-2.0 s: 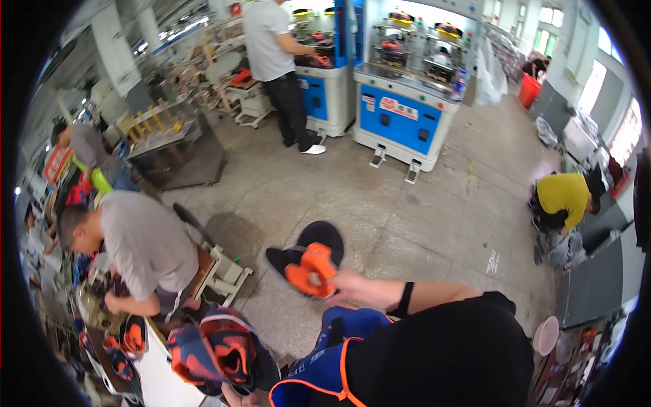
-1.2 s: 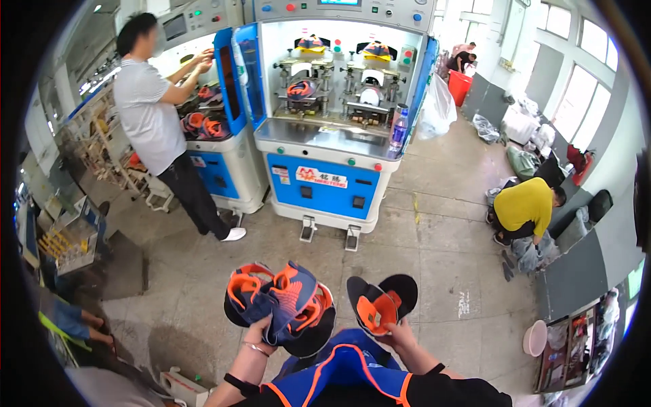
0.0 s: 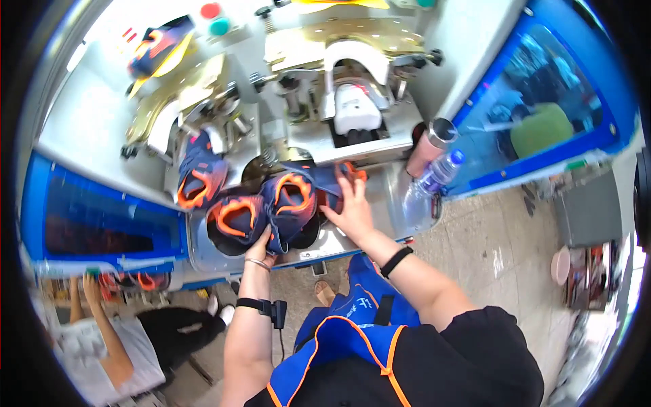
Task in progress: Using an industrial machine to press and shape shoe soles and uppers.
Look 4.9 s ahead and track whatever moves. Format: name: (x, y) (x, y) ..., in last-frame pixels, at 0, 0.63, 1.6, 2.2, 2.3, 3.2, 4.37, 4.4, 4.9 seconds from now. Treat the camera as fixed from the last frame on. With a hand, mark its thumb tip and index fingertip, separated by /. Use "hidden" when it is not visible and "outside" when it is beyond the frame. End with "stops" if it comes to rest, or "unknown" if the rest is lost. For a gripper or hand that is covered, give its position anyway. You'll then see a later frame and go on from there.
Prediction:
large stack of navy-orange shoe uppers: (262, 212) (268, 220) (260, 227) stops
small stack of navy-orange shoe uppers: (334, 183) (353, 187) stops
navy-orange shoe upper: outside outside outside (382, 126) (413, 178) (438, 249) (440, 252) (440, 252) (437, 261)
left hand: (269, 226)/(268, 223) (267, 238)/(276, 242) (319, 1)/outside (380, 179)/(364, 151) (404, 239)/(406, 204) (419, 296)/(406, 268) (424, 310)/(382, 261) (423, 310)/(382, 261) (411, 304)/(385, 260)
right hand: (327, 210)/(343, 172) (384, 251)/(399, 226) (428, 253)/(424, 247) (426, 244)/(412, 229) (448, 212)/(419, 192) (450, 218)/(428, 195) (459, 222)/(467, 186) (459, 225)/(467, 190) (472, 243)/(476, 230)

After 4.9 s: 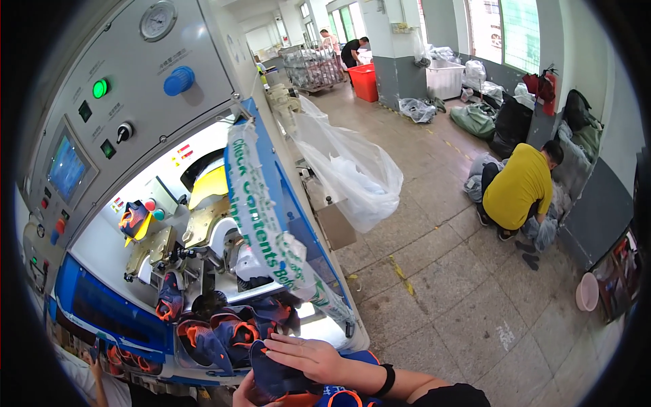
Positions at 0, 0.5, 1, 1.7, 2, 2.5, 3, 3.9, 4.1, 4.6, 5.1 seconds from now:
navy-orange shoe upper: (283, 371) (216, 347) (220, 274) (222, 268) (224, 267) (232, 269) (240, 273) (248, 278) stops
navy-orange shoe upper: hidden hidden hidden hidden hidden hidden hidden hidden (277, 319) (257, 330) (245, 340)
left hand: (280, 401)/(258, 367) (251, 371)/(235, 342) (240, 287)/(240, 287) (237, 277)/(240, 280) (239, 279)/(243, 282) (251, 288)/(247, 296) (258, 291)/(247, 293) (253, 349)/(225, 333) (253, 347)/(223, 330) (220, 339)/(210, 334) (222, 339)/(229, 328)
right hand: (293, 361)/(268, 351) (237, 344)/(218, 321) (225, 293)/(227, 268) (225, 284)/(230, 265) (226, 285)/(232, 267) (240, 287)/(241, 275) (254, 293)/(247, 277) (279, 333)/(282, 316) (283, 349)/(287, 334) (276, 365)/(282, 350) (286, 371)/(281, 364)

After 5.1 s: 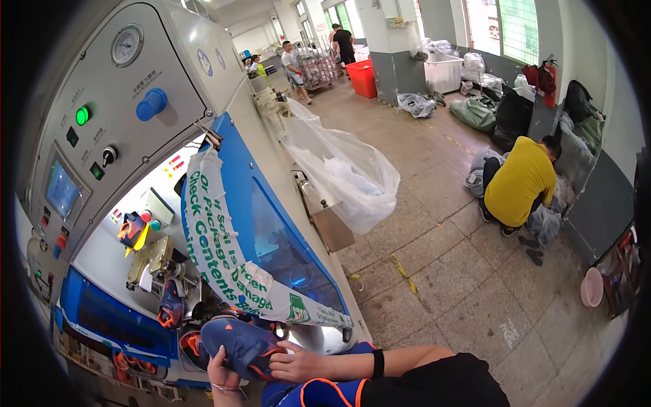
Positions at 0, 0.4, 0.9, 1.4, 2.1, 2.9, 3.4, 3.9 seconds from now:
navy-orange shoe upper: (242, 346) (234, 359) (168, 289) (163, 216) (172, 202) (188, 188) stops
left hand: (220, 346)/(227, 335) (204, 355)/(200, 335) (175, 377)/(170, 357) (175, 405)/(176, 393) (177, 394)/(180, 384) (183, 385)/(188, 374) (216, 365)/(227, 357) (247, 354)/(257, 351)
right hand: (281, 377)/(276, 370) (280, 397)/(278, 389) (221, 335)/(215, 332) (180, 219)/(185, 214) (188, 199)/(203, 190) (223, 191)/(246, 170) (248, 346)/(258, 332) (274, 303)/(259, 252)

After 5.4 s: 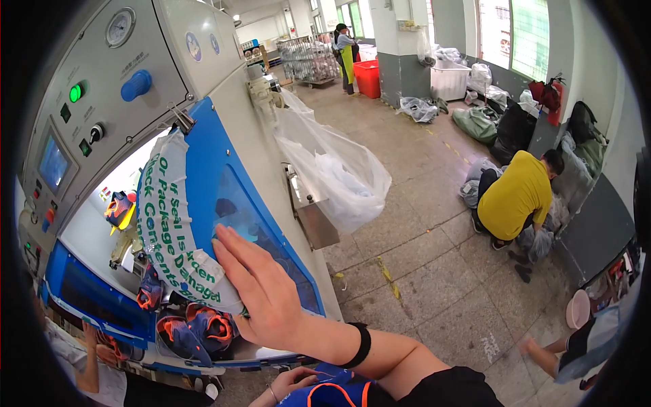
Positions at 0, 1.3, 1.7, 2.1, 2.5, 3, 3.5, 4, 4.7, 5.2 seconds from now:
right hand: (233, 294)/(221, 243) (245, 289)/(227, 240) (244, 292)/(234, 250) (248, 291)/(233, 251) stops

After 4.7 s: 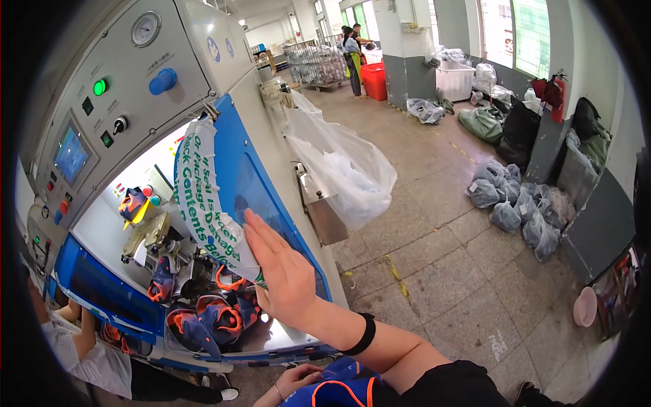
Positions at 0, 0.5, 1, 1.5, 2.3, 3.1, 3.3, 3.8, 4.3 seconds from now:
navy-orange shoe upper: (231, 277) (231, 277) (231, 277) (231, 277) (231, 277) (231, 277) (276, 310) (368, 359) (352, 363)
navy-orange shoe upper: (161, 280) (161, 280) (161, 280) (161, 280) (161, 280) (162, 281) (157, 287) (324, 352) (307, 363)
blue machine door with window: (244, 198) (246, 201) (246, 198) (241, 196) (317, 214) stops
left hand: (317, 374)/(321, 370) (312, 370)/(315, 366) (311, 372)/(316, 368) (308, 375)/(311, 370) (226, 354)/(229, 355) (179, 354)/(181, 355) (175, 344)/(177, 345) (247, 371)/(254, 366) (311, 354)/(309, 339)
right hand: (264, 268)/(250, 225) (266, 268)/(251, 224) (266, 270)/(252, 225) (265, 273)/(252, 227) (200, 328)/(186, 321) (161, 306)/(164, 296) (152, 301)/(156, 294) (353, 369)/(357, 359) (345, 378)/(335, 367)

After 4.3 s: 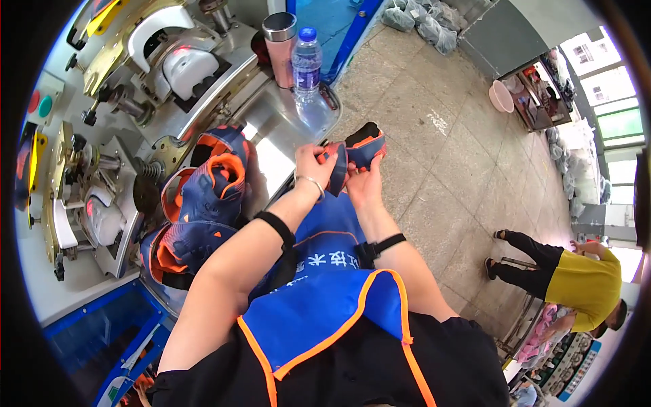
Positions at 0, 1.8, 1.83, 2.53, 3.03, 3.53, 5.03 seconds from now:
navy-orange shoe upper: (365, 146) (280, 114) (280, 115) (258, 137) stops
navy-orange shoe upper: (334, 166) (285, 115) (285, 117) (258, 142) stops
navy-orange shoe upper: hidden hidden hidden hidden (109, 260) (94, 247) (105, 235)
left hand: (331, 153)/(315, 140) (309, 145)/(295, 129) (312, 151)/(298, 135) (168, 288)/(168, 288) (127, 289)/(129, 268) (112, 269)/(118, 252) (117, 266)/(129, 248)
right hand: (382, 154)/(361, 152) (330, 127)/(328, 109) (327, 128)/(324, 110) unknown

